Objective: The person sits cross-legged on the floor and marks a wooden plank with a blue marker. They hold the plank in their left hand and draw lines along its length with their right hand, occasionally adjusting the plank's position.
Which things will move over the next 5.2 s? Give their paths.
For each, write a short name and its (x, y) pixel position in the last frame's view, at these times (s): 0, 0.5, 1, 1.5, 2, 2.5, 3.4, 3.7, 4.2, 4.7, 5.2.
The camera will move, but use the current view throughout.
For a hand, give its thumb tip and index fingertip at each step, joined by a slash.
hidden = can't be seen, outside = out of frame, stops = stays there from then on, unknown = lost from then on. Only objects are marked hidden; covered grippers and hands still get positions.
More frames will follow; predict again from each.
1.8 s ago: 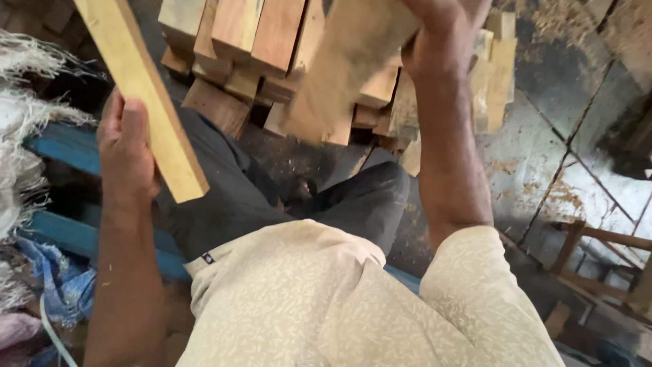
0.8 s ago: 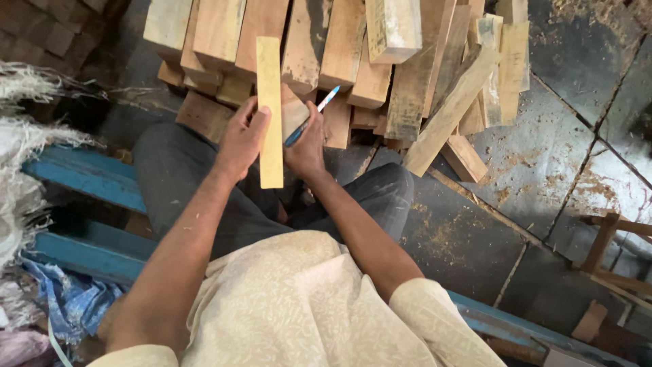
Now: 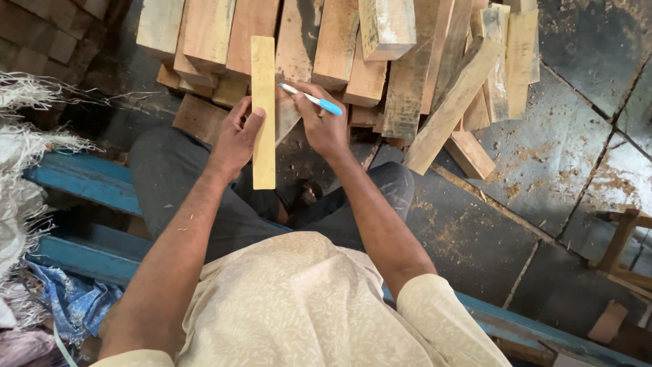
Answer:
flat yellow wooden strip: (263, 112) (265, 113) (265, 106) (264, 110) (264, 113) (194, 124) (263, 106) (270, 110) stops
blue and white marker pen: (312, 99) (307, 96) (301, 165) (307, 133) (309, 69) (276, 92) (317, 121) (320, 119) (327, 103) (318, 102) (317, 101)
pale square wooden block: (284, 110) (285, 115) (284, 110) (285, 111) (284, 114) (265, 118) (289, 112) (292, 113) stops
left hand: (263, 111)/(268, 103) (264, 109)/(269, 100) (264, 109)/(267, 100) (264, 110)/(267, 102) (264, 113)/(266, 102) (187, 122)/(199, 111) (257, 105)/(267, 99) (268, 108)/(274, 100) (271, 109)/(273, 96) stops
right hand: (299, 96)/(296, 85) (295, 95)/(292, 84) (291, 163)/(289, 161) (292, 130)/(291, 123) (293, 72)/(290, 79) (298, 128)/(264, 88) (290, 147)/(316, 105) (303, 137)/(316, 105) (316, 98)/(311, 86) (304, 97)/(301, 86) (304, 98)/(300, 88)

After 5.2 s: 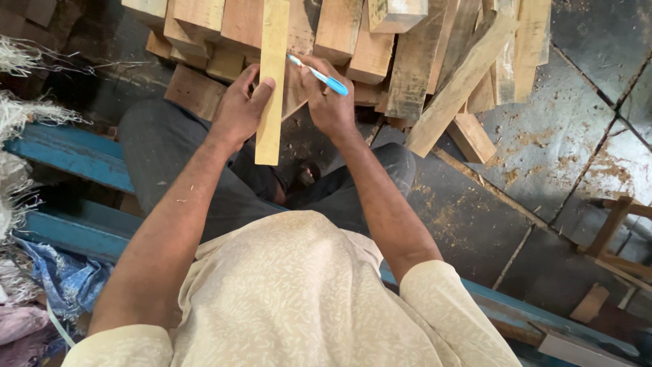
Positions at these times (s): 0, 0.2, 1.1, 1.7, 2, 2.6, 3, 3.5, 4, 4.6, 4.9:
flat yellow wooden strip: (272, 84) (272, 81) (190, 57) (110, 92) (135, 83) (209, 87) (208, 89) (270, 103) stops
blue and white marker pen: (318, 74) (313, 100) (262, 166) (318, 117) (351, 133) (299, 111) (302, 108) (306, 117) (304, 119) (330, 88) (321, 92)
pale square wooden block: (292, 92) (292, 83) (274, 90) (314, 134) (300, 111) (266, 91) (273, 94) (292, 103) stops
left hand: (272, 81)/(276, 70) (270, 82)/(273, 70) (188, 57)/(199, 50) (98, 91)/(111, 76) (120, 84)/(137, 71) (201, 81)/(218, 72) (200, 90)/(216, 83) (268, 101)/(274, 93) (270, 103)/(275, 93) (270, 99)/(273, 89) (270, 97)/(273, 88)
right hand: (304, 71)/(301, 59) (299, 102)/(297, 98) (275, 192)/(263, 168) (318, 142)/(322, 116) (306, 165)/(342, 113) (263, 124)/(302, 90) (261, 123)/(298, 92) (265, 135)/(303, 104) (267, 134)/(302, 102) (319, 79)/(314, 68) (305, 84)/(305, 74)

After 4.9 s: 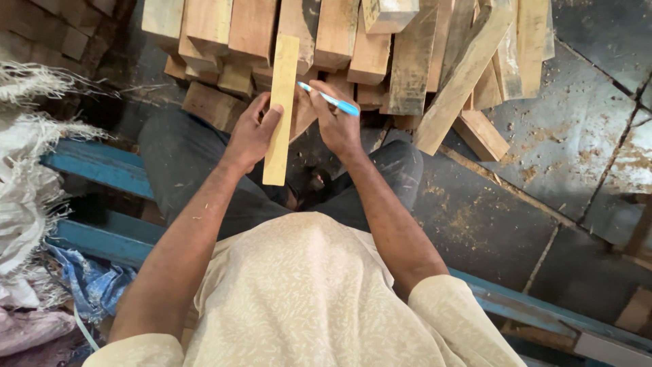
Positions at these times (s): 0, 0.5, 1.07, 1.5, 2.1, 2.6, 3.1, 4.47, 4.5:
flat yellow wooden strip: (281, 110) (280, 103) (279, 108) (277, 110) (242, 88) (266, 97) (270, 97) (273, 92) (273, 92)
blue and white marker pen: (329, 99) (326, 93) (318, 162) (329, 75) (322, 104) (308, 114) (309, 114) (313, 111) (312, 125)
pale square wooden block: (301, 114) (298, 110) (299, 108) (298, 111) (294, 100) stops
left hand: (281, 106)/(284, 98) (279, 102)/(283, 95) (278, 105)/(279, 96) (276, 109)/(277, 96) (240, 91)/(247, 81) (265, 97)/(271, 90) (269, 96)/(271, 84) stops
right hand: (314, 93)/(313, 83) (311, 87)/(309, 80) (301, 158)/(302, 157) (307, 71)/(303, 59) (289, 130)/(316, 90) (279, 127)/(312, 97) (275, 133)/(307, 98) (296, 117)/(297, 114) (293, 129)/(297, 128)

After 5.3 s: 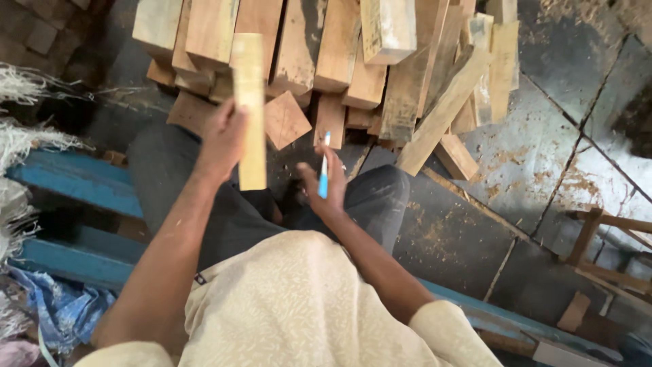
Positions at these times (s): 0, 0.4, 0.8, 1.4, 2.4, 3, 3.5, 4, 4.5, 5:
flat yellow wooden strip: (251, 111) (178, 157) (138, 135) (146, 153) (157, 146) (136, 146) (151, 144) (99, 96) (154, 128) (221, 125)
blue and white marker pen: (325, 165) (310, 136) outside (230, 49) outside (270, 15) (316, 64) (375, 46) (297, 95) (300, 85)
pale square wooden block: (285, 120) (292, 119) (340, 20) outside stops
orange-brown wooden block with knot: hidden hidden hidden hidden outside outside outside (326, 101) (292, 139) (269, 115)
left hand: (246, 110)/(254, 104) (168, 155)/(176, 142) (123, 139)/(142, 132) (125, 148)/(142, 140) (134, 139)/(153, 136) (119, 142)/(138, 135) (138, 140)/(154, 137) (84, 96)/(103, 90) (139, 126)/(151, 119) (213, 120)/(220, 111)
right hand: (294, 171)/(318, 147) (270, 145)/(306, 124) outside (196, 34)/(191, 35) outside (278, 84)/(254, 2) (278, 91)/(317, 62) (383, 116)/(381, 25) (298, 141)/(295, 105) (260, 102)/(291, 65)

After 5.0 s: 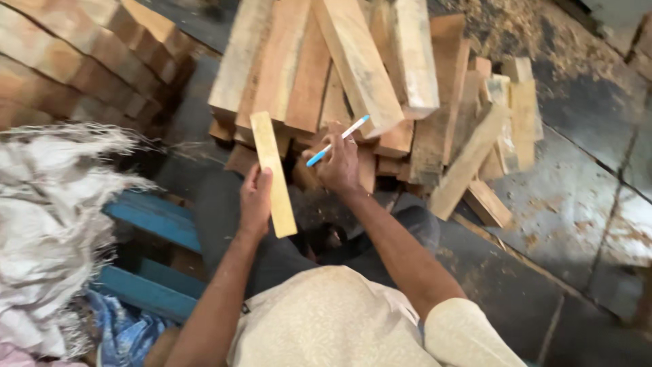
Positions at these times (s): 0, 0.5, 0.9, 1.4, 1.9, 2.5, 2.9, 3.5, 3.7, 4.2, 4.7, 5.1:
flat yellow wooden strip: (273, 174) (309, 154) (313, 152) (315, 149) (314, 149) (314, 153) (315, 150) (312, 158) (311, 167) (288, 146) (314, 153) (315, 152)
blue and white marker pen: (338, 141) (352, 160) (366, 155) (362, 144) (355, 143) (352, 143) (356, 184) (352, 144) (340, 155) (351, 163) (341, 165) (371, 159)
orange-brown wooden block with knot: (314, 165) (326, 155) (331, 155) (335, 154) (333, 157) (332, 159) (333, 155) (335, 158) (334, 164) (330, 158) (329, 154) (335, 153)
left hand: (268, 170)/(273, 163) (307, 153)/(311, 147) (312, 149)/(314, 143) (314, 147)/(317, 141) (316, 148)/(316, 142) (314, 149)/(315, 143) (315, 149)/(317, 145) (312, 154)/(310, 144) (313, 166)/(314, 156) (286, 144)/(292, 140) (314, 152)/(316, 147) (315, 149)/(317, 144)
right hand: (305, 155)/(331, 126) (328, 162)/(342, 162) (365, 143)/(356, 143) (355, 138)/(348, 133) (346, 138)/(343, 130) (341, 138)/(341, 130) (339, 187)/(336, 186) (336, 173)/(337, 131) (336, 193)/(329, 139) (316, 180)/(349, 155) (308, 175)/(342, 152) (360, 155)/(358, 145)

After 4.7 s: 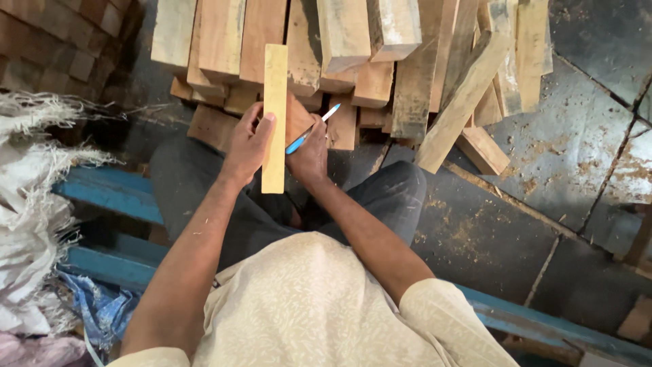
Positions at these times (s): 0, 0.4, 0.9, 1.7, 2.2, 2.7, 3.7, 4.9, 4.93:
flat yellow wooden strip: (275, 118) (275, 117) (276, 118) (276, 115) (278, 116) (199, 108) (207, 118) (270, 116) (270, 116)
blue and white marker pen: (313, 128) (344, 122) (322, 105) (314, 131) (321, 74) (260, 183) (350, 147) (306, 132) (306, 132)
orange-brown wooden block with knot: (295, 118) (297, 118) (297, 122) (295, 122) (297, 121) (279, 120) (308, 129) (292, 117) (292, 118)
left hand: (273, 117)/(279, 111) (274, 114)/(279, 107) (275, 116)/(279, 109) (275, 115)/(277, 106) (277, 115)/(277, 107) (190, 107)/(203, 101) (193, 123)/(209, 113) (267, 113)/(271, 106) (267, 113)/(272, 105)
right hand: (275, 142)/(313, 114) (331, 117)/(330, 105) (310, 102)/(309, 92) (299, 134)/(300, 127) (305, 74)/(305, 72) (262, 192)/(263, 188) (310, 185)/(345, 124) (268, 147)/(302, 118) (272, 147)/(303, 119)

